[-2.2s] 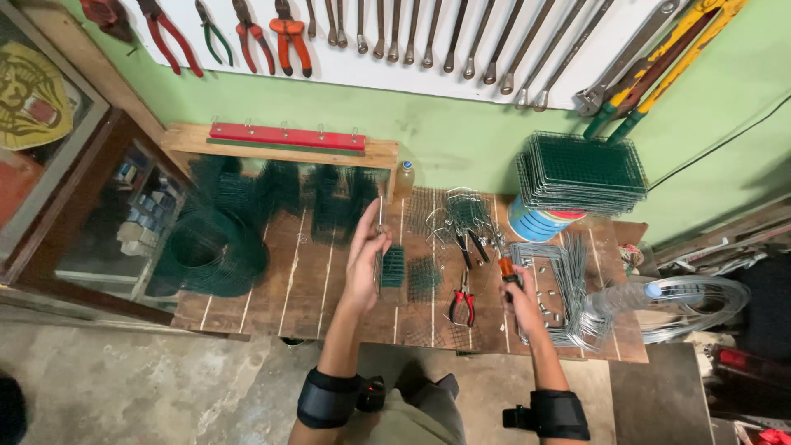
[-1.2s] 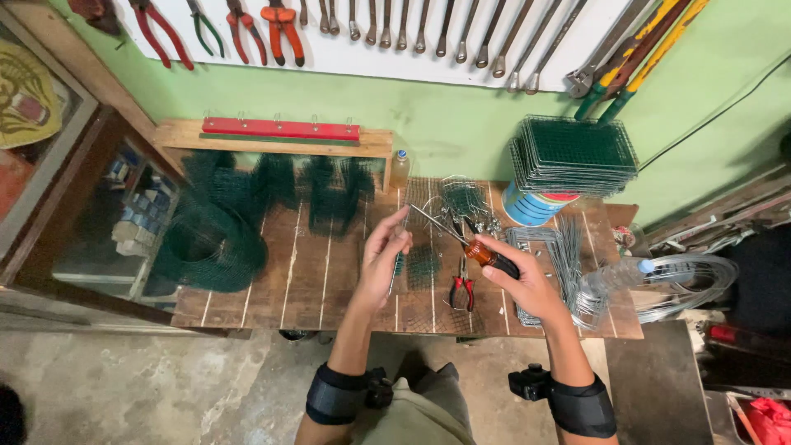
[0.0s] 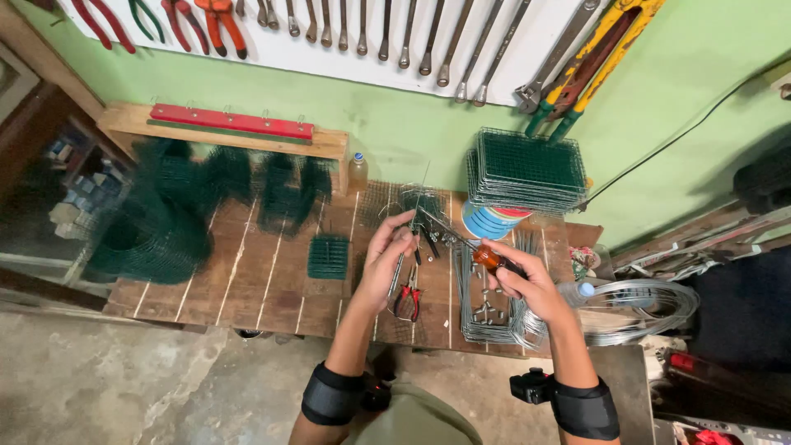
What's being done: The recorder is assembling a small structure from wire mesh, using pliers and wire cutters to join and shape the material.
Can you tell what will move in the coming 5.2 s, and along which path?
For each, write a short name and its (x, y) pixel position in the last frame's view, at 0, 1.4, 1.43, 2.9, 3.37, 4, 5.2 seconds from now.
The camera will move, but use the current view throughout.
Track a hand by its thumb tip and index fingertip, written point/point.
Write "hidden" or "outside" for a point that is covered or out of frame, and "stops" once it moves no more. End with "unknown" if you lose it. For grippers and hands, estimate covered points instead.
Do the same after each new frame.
screwdriver with orange and black handle: (480, 252) (498, 276) (498, 276) (484, 275) (496, 282) (494, 274) (484, 272)
bent silver wire piece: (412, 235) (422, 256) (422, 256) (411, 250) (423, 250) stops
left hand: (409, 239)/(415, 214) (425, 251)/(432, 237) (425, 250)/(432, 237) (419, 249)/(425, 239) (431, 249)/(439, 239) stops
right hand: (500, 273)/(486, 241) (518, 295)/(490, 265) (517, 295)/(489, 265) (494, 284)/(472, 264) (515, 289)/(481, 265) (508, 286)/(484, 260) (488, 288)/(478, 259)

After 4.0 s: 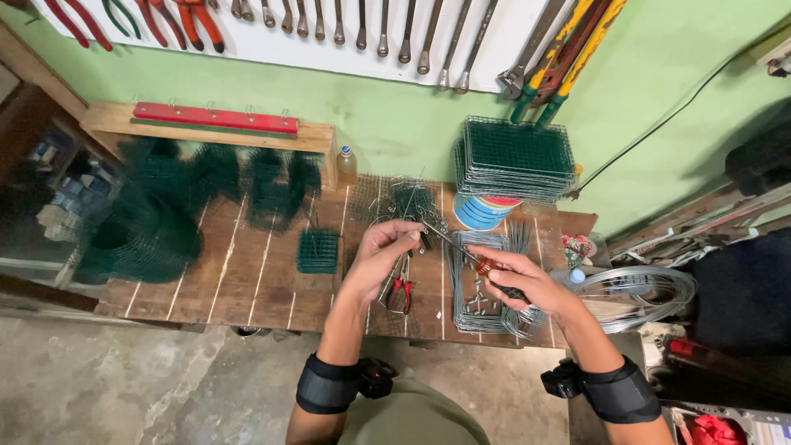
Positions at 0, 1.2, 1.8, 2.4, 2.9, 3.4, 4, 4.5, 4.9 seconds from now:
screwdriver with orange and black handle: (478, 262) (469, 261) (481, 271) (494, 271) (490, 263) (493, 274) (495, 276) (482, 263) (486, 283)
left hand: (415, 236)/(422, 228) (414, 235)/(418, 228) (423, 238)/(427, 232) (433, 241)/(436, 234) (439, 236)/(443, 229) (442, 236)/(446, 229) (433, 242)/(439, 232) (433, 242)/(439, 234) (431, 236)/(437, 227)
right hand: (492, 274)/(469, 249) (473, 277)/(462, 248) (486, 282)/(465, 259) (495, 283)/(476, 254) (493, 276)/(482, 250) (489, 284)/(485, 244) (496, 291)/(478, 256) (489, 282)/(475, 256) (486, 301)/(468, 250)

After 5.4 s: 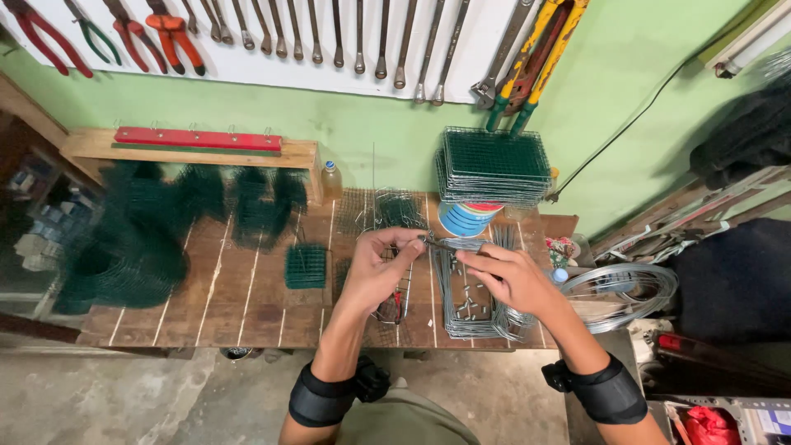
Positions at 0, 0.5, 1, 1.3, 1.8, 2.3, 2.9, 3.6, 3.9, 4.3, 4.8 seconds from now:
screwdriver with orange and black handle: (470, 255) (488, 246) (480, 237) (474, 243) (478, 215) (437, 202) (422, 209) (415, 279) (418, 286) stops
red and black long-nose pliers: (395, 300) (395, 300) (395, 300) (395, 300) (395, 300) (395, 300) (395, 300) (395, 300) (387, 287) (391, 282) (400, 257)
bent silver wire piece: (397, 245) (398, 242) (408, 246) (372, 227) (393, 236) (370, 225) (368, 219) (346, 212) (339, 211) (325, 212) (329, 211)
left hand: (420, 246)/(426, 237) (430, 244)/(433, 232) (448, 248)/(450, 234) (420, 222)/(417, 207) (439, 241)/(435, 215) (400, 248)/(377, 244) (366, 235)/(368, 211) (352, 221)/(352, 197) (349, 224)/(346, 198) (338, 229)/(331, 200) (339, 229)/(333, 201)
right hand: (474, 275)/(457, 252) (486, 258)/(461, 244) (469, 243)/(457, 230) (472, 254)/(455, 237) (450, 231)/(460, 217) (425, 224)/(436, 214) (415, 223)/(422, 219) (407, 301)/(409, 288) (390, 311)/(391, 299) (381, 303)/(402, 296) (411, 273)/(404, 267)

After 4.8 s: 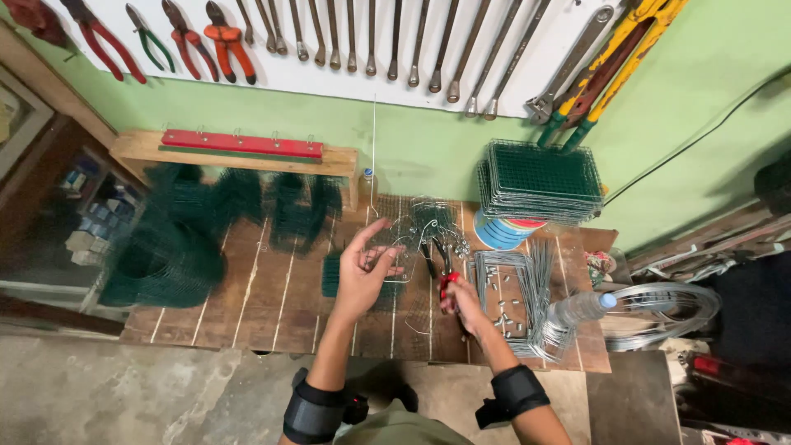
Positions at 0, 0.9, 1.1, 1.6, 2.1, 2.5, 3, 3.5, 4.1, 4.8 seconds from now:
red and black long-nose pliers: (449, 279) (505, 275) (519, 280) (520, 281) (514, 286) (516, 288) (548, 271) (491, 285) (456, 302) (451, 303)
bent silver wire piece: (382, 232) (410, 244) (410, 245) (412, 244) (413, 246) (414, 248) (427, 258) (416, 257) (382, 256) (382, 243)
left hand: (392, 251)/(386, 221) (421, 261)/(420, 228) (421, 259)/(419, 226) (426, 261)/(417, 223) (427, 264)/(417, 228) (426, 263)/(415, 228) (442, 277)/(431, 240) (436, 278)/(414, 238) (390, 260)/(384, 247) (394, 252)/(370, 220)
right hand: (449, 288)/(442, 282) (485, 274)/(489, 271) (486, 275)/(489, 268) (477, 269)/(500, 265) (481, 274)/(480, 252) (480, 276)/(473, 264) (480, 259)/(492, 245) (471, 256)/(464, 260) (444, 304)/(452, 289) (452, 300)/(458, 287)

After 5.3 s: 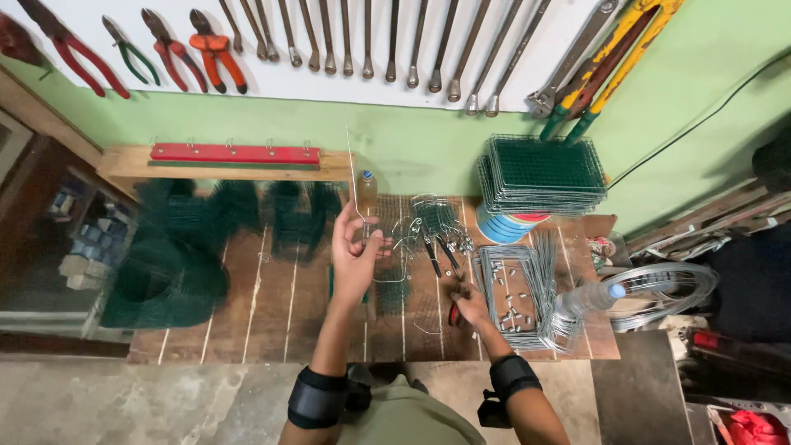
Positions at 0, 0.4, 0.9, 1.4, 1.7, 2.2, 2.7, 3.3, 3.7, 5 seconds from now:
screwdriver with orange and black handle: (461, 294) (456, 302) (475, 315) (494, 310) (504, 288) (562, 277) (506, 286) (470, 286) (471, 295) (477, 310)
bent silver wire piece: (365, 226) (358, 224) (374, 235) (407, 263) (413, 257) (413, 247) (401, 249) (390, 247) stops
left hand: (378, 234)/(352, 201) (369, 229)/(353, 200) (386, 241)/(368, 211) (419, 267)/(392, 240) (424, 264)/(401, 237) (420, 258)/(404, 228) (408, 262)/(394, 229) (397, 261)/(383, 228) stops
right hand: (453, 293)/(461, 283) (452, 298)/(461, 289) (469, 325)/(480, 308) (474, 317)/(484, 300) (491, 293)/(490, 295) (530, 279)/(515, 256) (501, 281)/(486, 259) (486, 281)/(475, 256) stops

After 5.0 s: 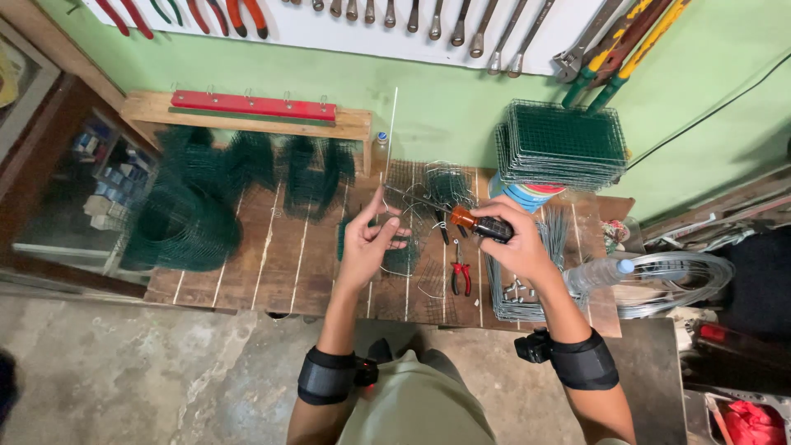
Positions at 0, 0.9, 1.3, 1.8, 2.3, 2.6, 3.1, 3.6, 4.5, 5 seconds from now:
screwdriver with orange and black handle: (456, 216) (460, 218) (463, 217) (458, 219) (452, 220) (456, 224) (452, 227) (451, 229) (449, 238) (440, 243)
left hand: (394, 222)/(382, 187) (399, 227)/(387, 189) (398, 226)/(388, 190) (395, 227)/(385, 190) (386, 220)/(381, 192) (388, 222)/(386, 194) (385, 212)/(387, 199) (388, 209)/(388, 201) (383, 212)/(385, 203) (378, 213)/(380, 207)
right hand: (478, 241)/(474, 214) (483, 244)/(477, 217) (485, 245)/(481, 218) (480, 247)/(475, 219) (473, 247)/(464, 211) (482, 251)/(452, 217) (477, 252)/(450, 220) (460, 244)/(448, 219) (456, 254)/(445, 228) (451, 255)/(431, 237)

